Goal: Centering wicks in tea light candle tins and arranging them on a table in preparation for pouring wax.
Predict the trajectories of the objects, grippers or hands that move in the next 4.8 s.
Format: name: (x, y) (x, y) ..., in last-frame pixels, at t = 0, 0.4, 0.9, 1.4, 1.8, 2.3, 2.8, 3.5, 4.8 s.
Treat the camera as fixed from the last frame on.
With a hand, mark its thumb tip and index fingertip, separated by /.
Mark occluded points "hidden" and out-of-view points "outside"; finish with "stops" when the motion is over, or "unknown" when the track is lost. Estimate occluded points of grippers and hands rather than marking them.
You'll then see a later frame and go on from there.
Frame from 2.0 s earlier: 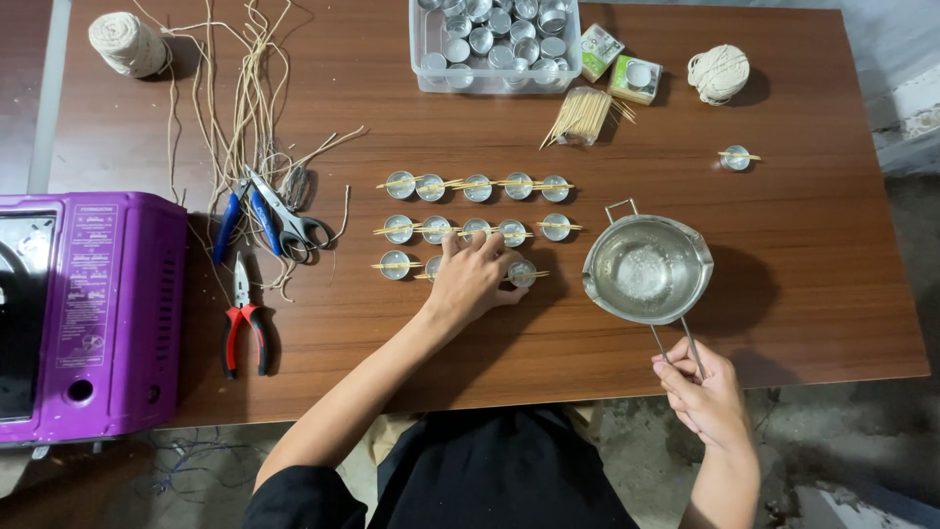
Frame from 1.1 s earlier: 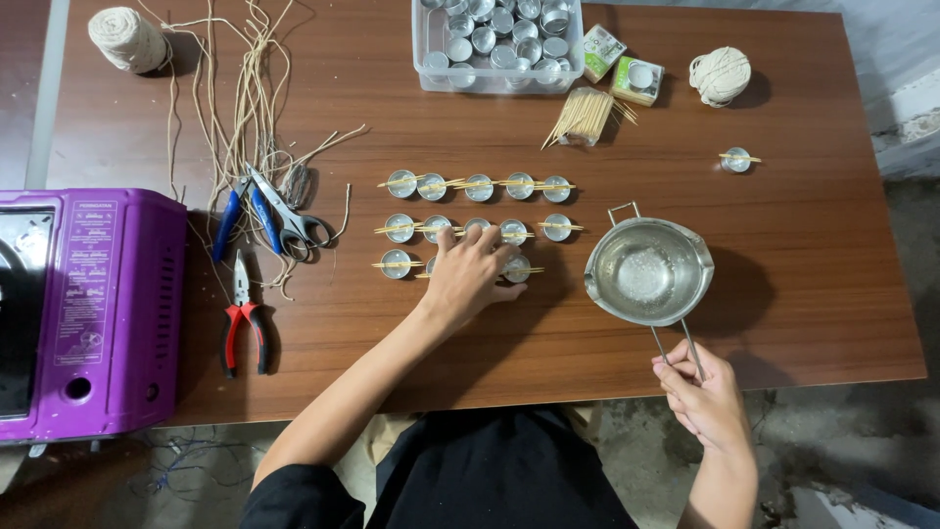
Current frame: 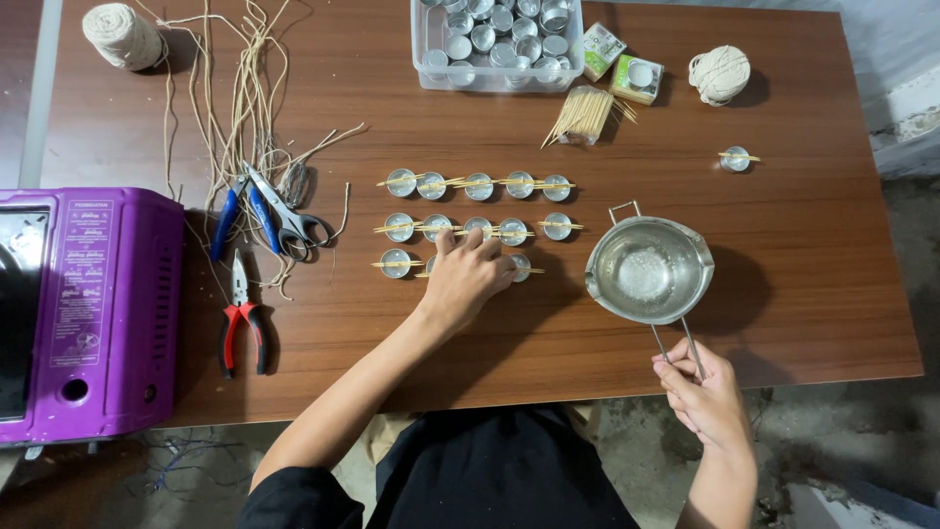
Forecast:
steel pouring pot with wire handle: (649, 270) (649, 271) (649, 272) (691, 268) (822, 287) (908, 318) (853, 296) (704, 289) (685, 287)
tea light tin with toothpick wick holder: (737, 159) (737, 159) (737, 159) (737, 159) (737, 159) (731, 164) (711, 204) (601, 296) (605, 298)
left hand: (515, 268)/(500, 267) (506, 267)/(498, 274) (508, 263)/(499, 271) (518, 268)/(498, 260) (655, 200)/(663, 171) (735, 189)/(733, 138) (710, 227)/(717, 192) (593, 318)/(600, 282) (597, 323)/(594, 287)
right hand: (658, 363)/(668, 372) (658, 365)/(668, 374) (658, 365)/(669, 374) (689, 365)/(706, 374) (786, 382)/(797, 387) (863, 409)/(874, 416) (819, 390)/(832, 395) (699, 381)/(701, 381) (682, 378)/(682, 376)

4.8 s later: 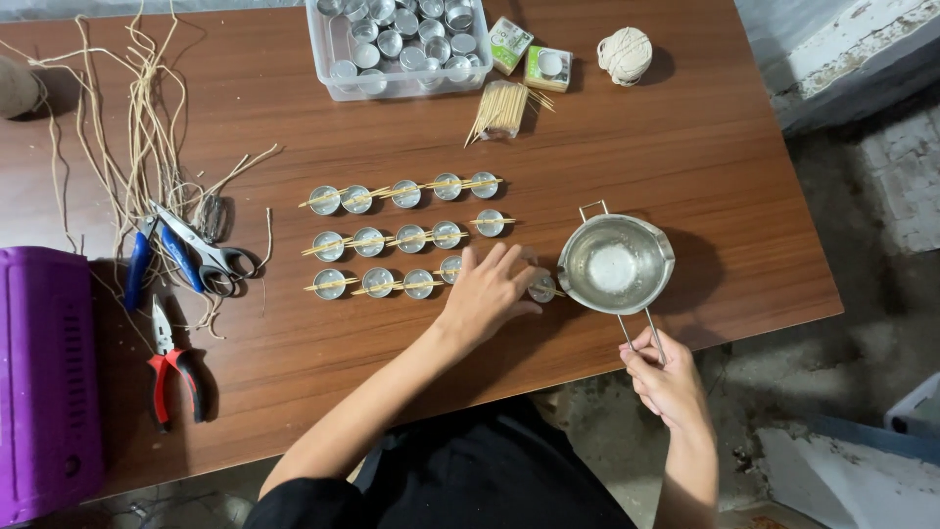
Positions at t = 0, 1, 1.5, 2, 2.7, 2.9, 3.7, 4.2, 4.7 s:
steel pouring pot with wire handle: (615, 264) (609, 261) (608, 263) (606, 263) (607, 264) (607, 264) (624, 261) (637, 260) (629, 256)
tea light tin with toothpick wick holder: (540, 287) (544, 290) (544, 290) (544, 290) (544, 290) (544, 290) (542, 288) (529, 278) (507, 268)
left hand: (537, 312)/(529, 278) (461, 341)/(437, 343) (462, 341)/(438, 344) (462, 339)/(438, 344) (461, 339)/(437, 342) (460, 338)/(436, 343) (544, 317)/(533, 261) (543, 290)/(520, 244) (521, 286)/(500, 222)
right hand: (624, 352)/(624, 350) (623, 347)/(638, 358) (623, 349)/(638, 360) (622, 350)/(638, 362) (623, 349)/(635, 360) (622, 351)/(634, 362) (637, 346)/(650, 353) (646, 344)/(659, 351) (643, 340)/(655, 346)

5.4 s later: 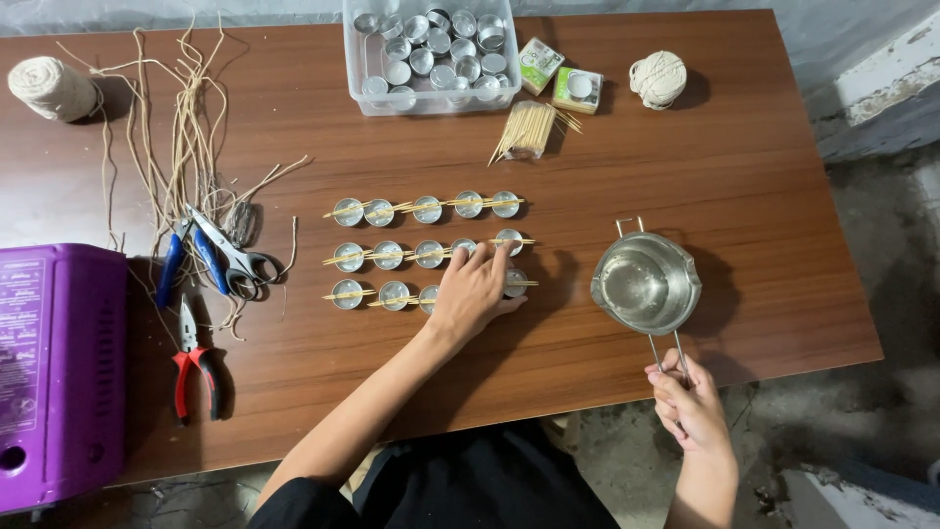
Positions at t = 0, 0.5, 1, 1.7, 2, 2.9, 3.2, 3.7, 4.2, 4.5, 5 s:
steel pouring pot with wire handle: (645, 284) (614, 263) (309, 202) outside outside outside outside outside outside outside outside
left hand: (526, 298)/(509, 239) (509, 305)/(497, 307) (383, 323)/(368, 277) outside outside outside outside outside outside outside outside
right hand: (652, 374)/(666, 378) (634, 362)/(643, 364) (388, 299)/(399, 297) outside outside outside outside outside outside outside outside/(29, 289)

